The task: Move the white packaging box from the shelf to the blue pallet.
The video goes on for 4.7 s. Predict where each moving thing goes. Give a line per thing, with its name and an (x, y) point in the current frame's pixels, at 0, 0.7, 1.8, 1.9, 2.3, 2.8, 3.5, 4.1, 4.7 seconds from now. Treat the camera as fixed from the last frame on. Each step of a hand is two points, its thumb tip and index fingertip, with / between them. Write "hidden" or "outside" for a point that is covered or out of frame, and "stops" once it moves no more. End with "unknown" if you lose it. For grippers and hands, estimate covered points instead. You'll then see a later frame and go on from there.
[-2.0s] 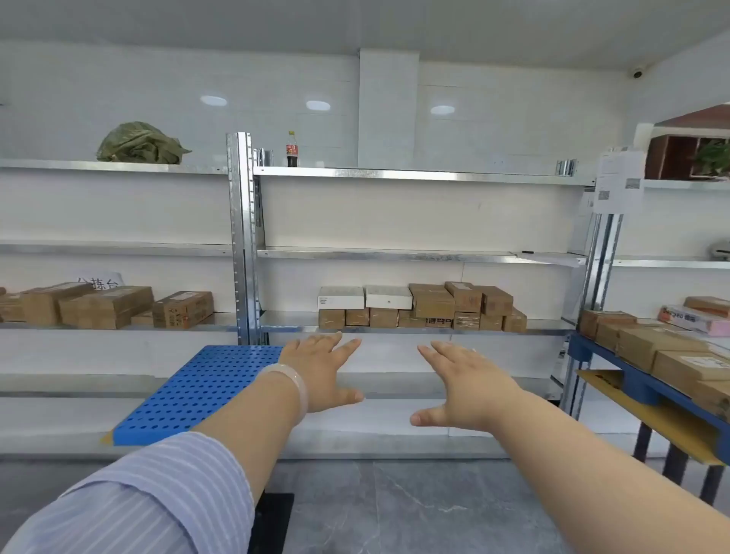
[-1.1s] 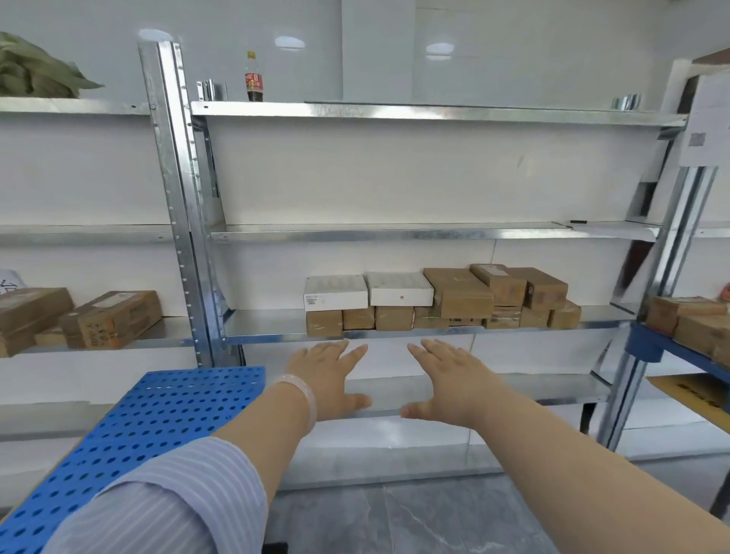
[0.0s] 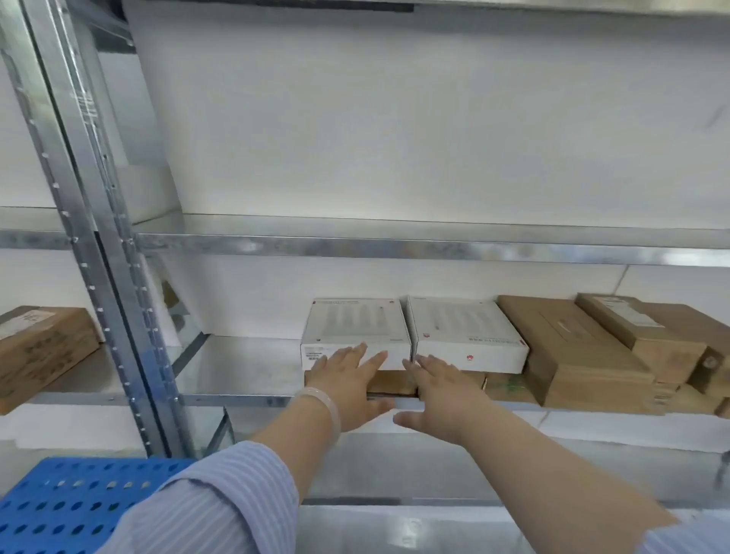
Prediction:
white Huawei box: (356, 331) (356, 331) (351, 335) (346, 335) (284, 343) (114, 482) outside outside outside
left hand: (393, 398)/(383, 345) (353, 329)/(343, 310) (335, 328)/(312, 314) (329, 328)/(305, 313) (267, 345)/(227, 331) (94, 506)/outside outside outside outside
right hand: (392, 408)/(405, 352) (370, 334)/(381, 311) (361, 322)/(381, 308) (356, 321)/(376, 305) (294, 338)/(310, 301) (146, 471)/(143, 400) outside outside outside

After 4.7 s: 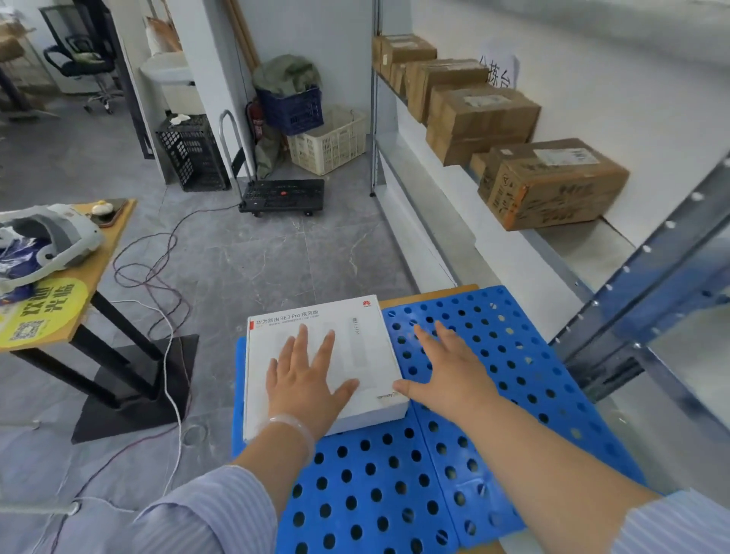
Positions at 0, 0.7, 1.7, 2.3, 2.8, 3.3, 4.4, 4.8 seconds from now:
white Huawei box: hidden hidden hidden hidden hidden outside outside (350, 544)
left hand: (354, 374)/(327, 326) outside unknown
right hand: (392, 380)/(418, 318) outside unknown

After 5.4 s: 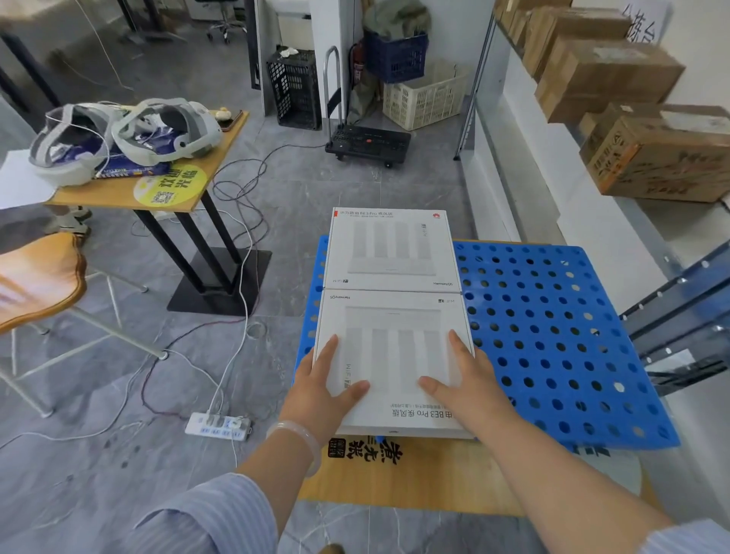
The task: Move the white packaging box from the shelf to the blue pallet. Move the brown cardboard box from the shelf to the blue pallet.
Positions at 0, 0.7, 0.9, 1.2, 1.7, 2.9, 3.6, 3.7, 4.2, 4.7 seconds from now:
white Huawei box: (394, 361) (381, 352) stops
large flat brown cardboard box: hidden hidden hidden hidden hidden hidden outside outside outside (664, 309)
left hand: (366, 379)/(331, 333) (498, 396)/(498, 323) (669, 516)/(697, 420) outside unknown
right hand: (419, 376)/(453, 329) (521, 422)/(590, 365) (660, 551)/outside outside unknown

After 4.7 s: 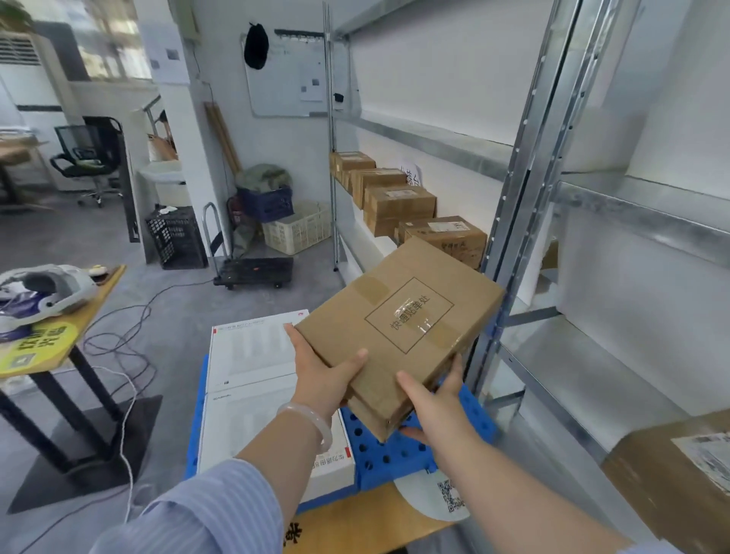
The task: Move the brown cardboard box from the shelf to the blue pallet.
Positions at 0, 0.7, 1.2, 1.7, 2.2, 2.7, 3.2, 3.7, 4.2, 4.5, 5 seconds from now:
large flat brown cardboard box: (401, 329) (399, 309) (394, 310) (375, 321) (368, 319) (384, 326) stops
left hand: (362, 348)/(283, 324) (356, 322)/(318, 289) (367, 316)/(337, 292) (348, 323)/(325, 310) (341, 327)/(320, 311) (391, 326)/(375, 297) (493, 351)/(490, 305) (715, 550)/outside unknown
right hand: (398, 375)/(455, 347) (444, 284)/(459, 254) (435, 297)/(449, 279) (408, 316)/(421, 297) (399, 319)/(414, 298) (417, 330)/(429, 295) (494, 368)/(524, 319) outside unknown

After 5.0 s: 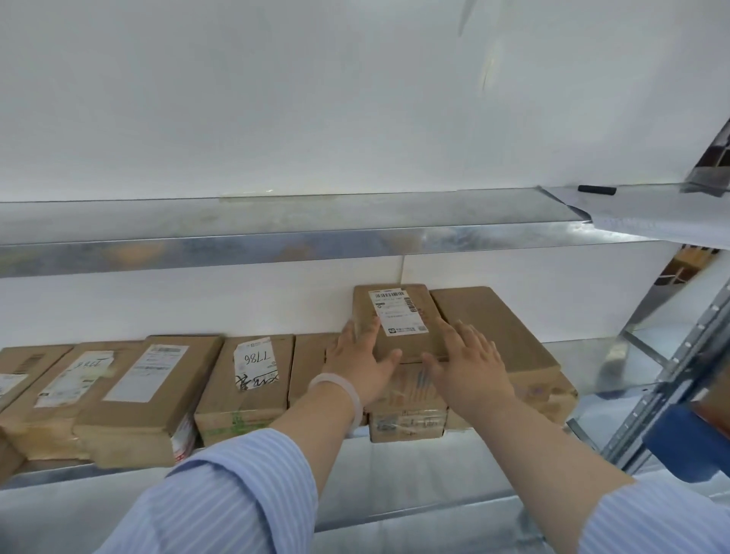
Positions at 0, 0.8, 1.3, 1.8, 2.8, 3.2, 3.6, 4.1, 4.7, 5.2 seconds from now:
brown cardboard box with white shipping label: (399, 337) (370, 323) (175, 351) outside outside outside outside outside stops
left hand: (398, 348)/(375, 312) (356, 341)/(336, 304) (110, 394)/(69, 341) outside unknown
right hand: (424, 350)/(439, 312) (383, 329)/(392, 291) (144, 371)/(165, 317) outside outside outside outside outside outside (239, 458)/(271, 379)

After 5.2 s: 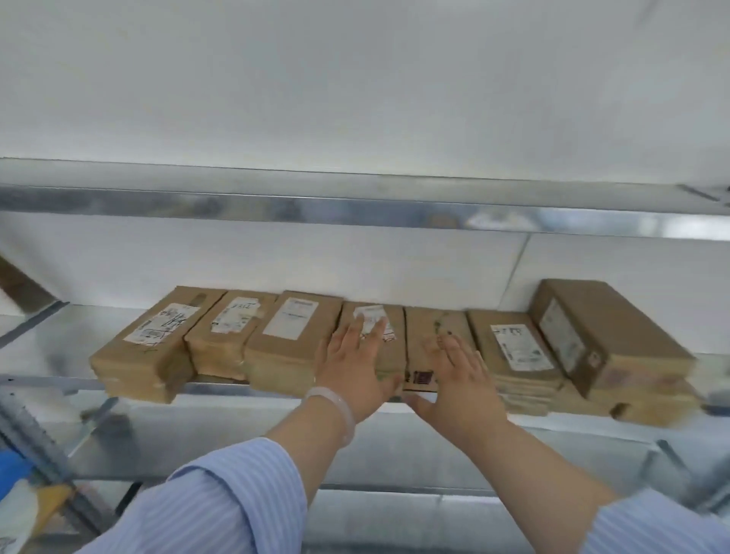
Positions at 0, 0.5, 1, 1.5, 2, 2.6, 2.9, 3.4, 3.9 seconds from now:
plain dark brown cardboard box: (610, 337) (610, 337) (610, 337) (612, 337) (542, 336) (268, 441) (103, 530) outside outside
left hand: (401, 370)/(381, 312) (596, 383)/(569, 329) (619, 332)/(587, 296) (632, 332)/(581, 296) (573, 346)/(505, 301) (302, 462)/(194, 423) outside outside outside
right hand: (402, 386)/(426, 329) (618, 384)/(639, 338) (653, 332)/(672, 303) (641, 328)/(640, 304) (570, 333)/(554, 293) (288, 442)/(273, 375) (116, 529)/(114, 446) outside outside

